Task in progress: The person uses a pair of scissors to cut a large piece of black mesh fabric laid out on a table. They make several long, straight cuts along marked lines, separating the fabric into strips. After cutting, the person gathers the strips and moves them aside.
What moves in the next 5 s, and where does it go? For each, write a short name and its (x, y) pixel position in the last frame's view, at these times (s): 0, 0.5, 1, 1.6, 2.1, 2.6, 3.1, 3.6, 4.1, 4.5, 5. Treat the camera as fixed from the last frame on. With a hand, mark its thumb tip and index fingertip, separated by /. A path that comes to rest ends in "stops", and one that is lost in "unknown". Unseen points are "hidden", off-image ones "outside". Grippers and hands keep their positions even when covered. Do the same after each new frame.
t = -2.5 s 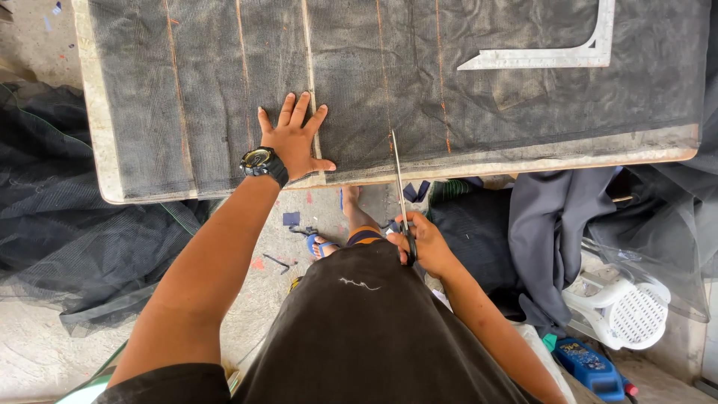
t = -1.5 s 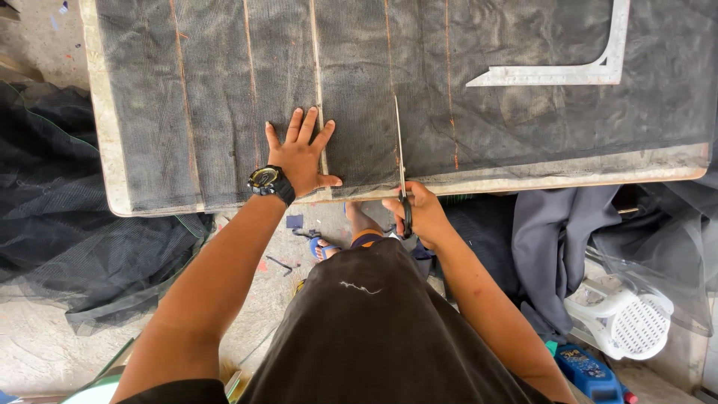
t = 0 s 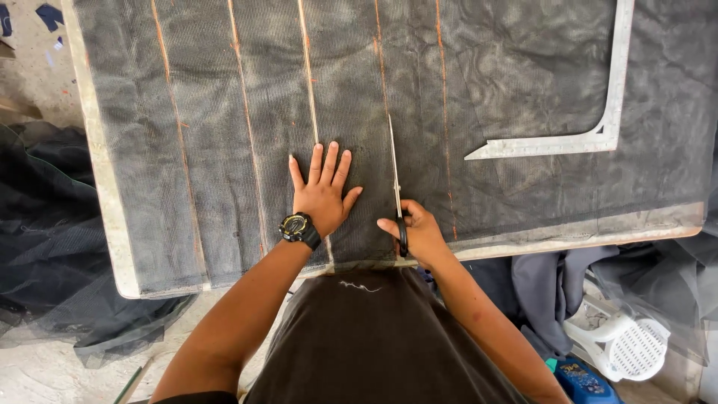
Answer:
black-handled scissors: (397, 195) (395, 161) (389, 120) (382, 70) (379, 30) outside outside outside outside (476, 173) (478, 308)
left hand: (360, 188)/(348, 152) (360, 189)/(347, 153) (359, 189)/(347, 154) (358, 189)/(346, 155) (357, 189)/(346, 154) (359, 189)/(345, 152) (358, 189)/(345, 153) (358, 190)/(345, 154) (359, 191)/(345, 154) (357, 193)/(348, 156) (408, 234)/(403, 183)
right hand: (379, 220)/(388, 208) (375, 185)/(385, 176) (369, 142)/(381, 136) (362, 92)/(376, 91) (359, 52)/(373, 54) (352, 12)/(363, 18) outside outside outside (464, 205)/(463, 189) (470, 348)/(472, 322)

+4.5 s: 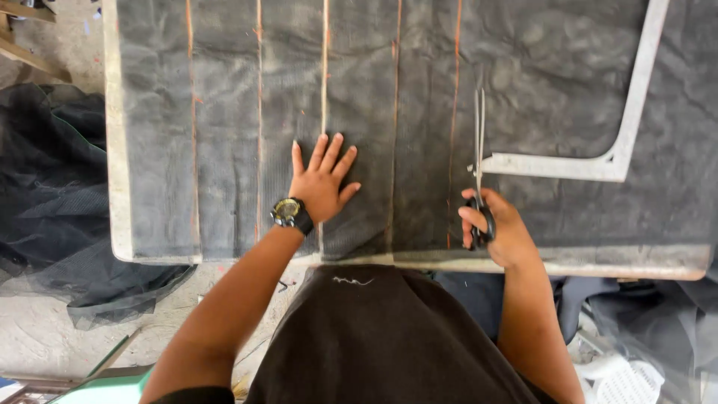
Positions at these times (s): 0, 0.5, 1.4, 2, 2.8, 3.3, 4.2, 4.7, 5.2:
black-handled scissors: (478, 180) (464, 318) (456, 294) (454, 291) (455, 251) (455, 224) (456, 170) (458, 156) (459, 120)
left hand: (358, 186)/(354, 149) (403, 234)/(405, 183) (400, 242)/(400, 182) (400, 242)/(400, 182) (398, 242)/(400, 181) (400, 244)/(400, 183) (408, 230)/(400, 182) (426, 145)/(418, 110) unknown
right hand: (461, 210)/(464, 196) (450, 357)/(457, 332) (438, 323)/(444, 303) (437, 319)/(444, 302) (437, 274)/(443, 262) (438, 248)/(445, 238) (435, 194)/(443, 184) (437, 177)/(444, 168) (439, 140)/(447, 135)

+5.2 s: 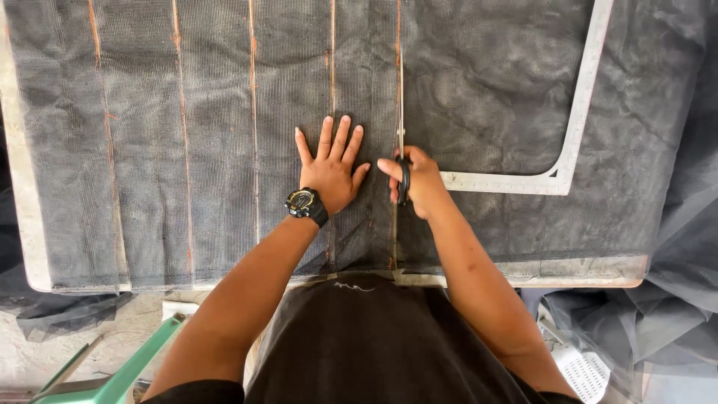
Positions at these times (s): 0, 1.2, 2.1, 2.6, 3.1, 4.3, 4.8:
black-handled scissors: (402, 140) (397, 53) (399, 11) outside (436, 37) (451, 137) (451, 137)
right hand: (380, 163)/(391, 154) (376, 72)/(388, 74) outside/(388, 7) outside (408, 65)/(450, 24) (366, 239)/(404, 221) (386, 164)/(384, 157)

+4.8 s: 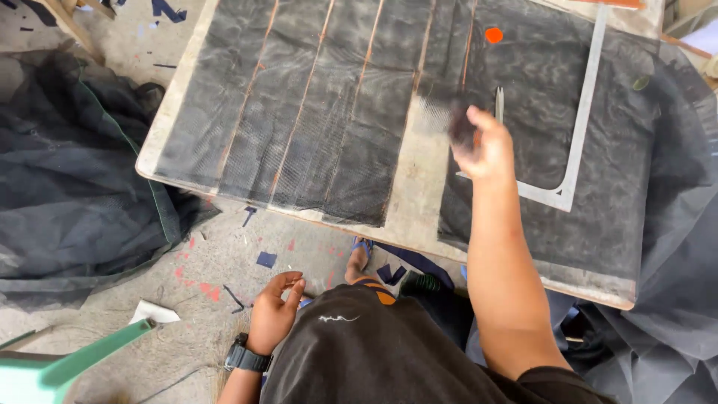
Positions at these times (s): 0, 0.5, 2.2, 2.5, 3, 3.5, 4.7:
bunch of black mesh strips: (325, 112) (382, 132) (407, 135) (431, 105) (497, 71) (451, 55) (453, 42)
left hand: (302, 284)/(300, 277) (288, 298)/(286, 292) (375, 163)/(364, 156) (405, 141)/(375, 114) (421, 133)/(385, 105) (404, 159)/(397, 163) (417, 119)/(414, 118)
right hand: (469, 111)/(468, 107) (372, 189)/(406, 179) outside outside unknown

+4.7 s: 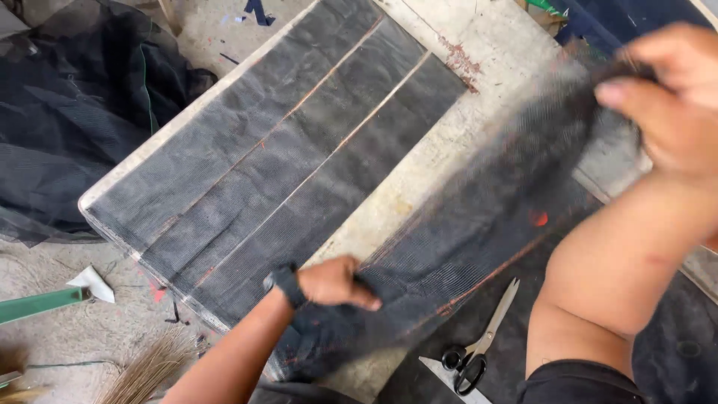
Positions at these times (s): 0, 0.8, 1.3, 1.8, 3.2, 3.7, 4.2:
bunch of black mesh strips: (471, 224) (343, 203) (423, 251) (320, 186) (302, 183) (238, 249) (198, 93)
left hand: (376, 309)/(379, 296) (220, 312)/(210, 307) (319, 294)/(321, 258) (82, 320)/(92, 320) (213, 211)/(219, 125) (72, 284)/(90, 277) (39, 216)/(39, 221)
right hand: (594, 93)/(603, 80) (451, 87)/(460, 68) unknown

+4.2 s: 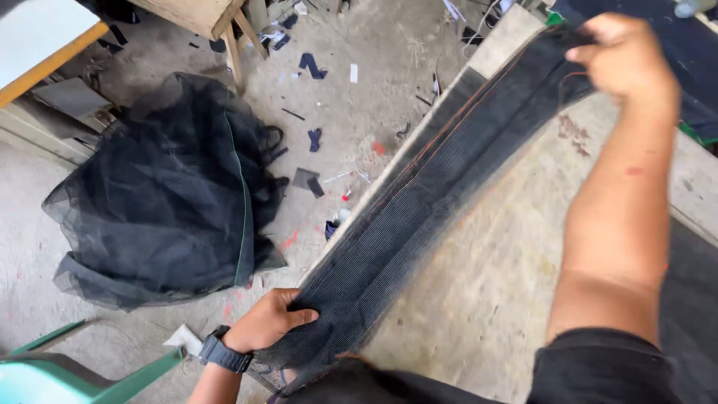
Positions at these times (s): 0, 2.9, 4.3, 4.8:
bunch of black mesh strips: (432, 196) outside outside outside
left hand: (316, 317)/(313, 321) outside unknown

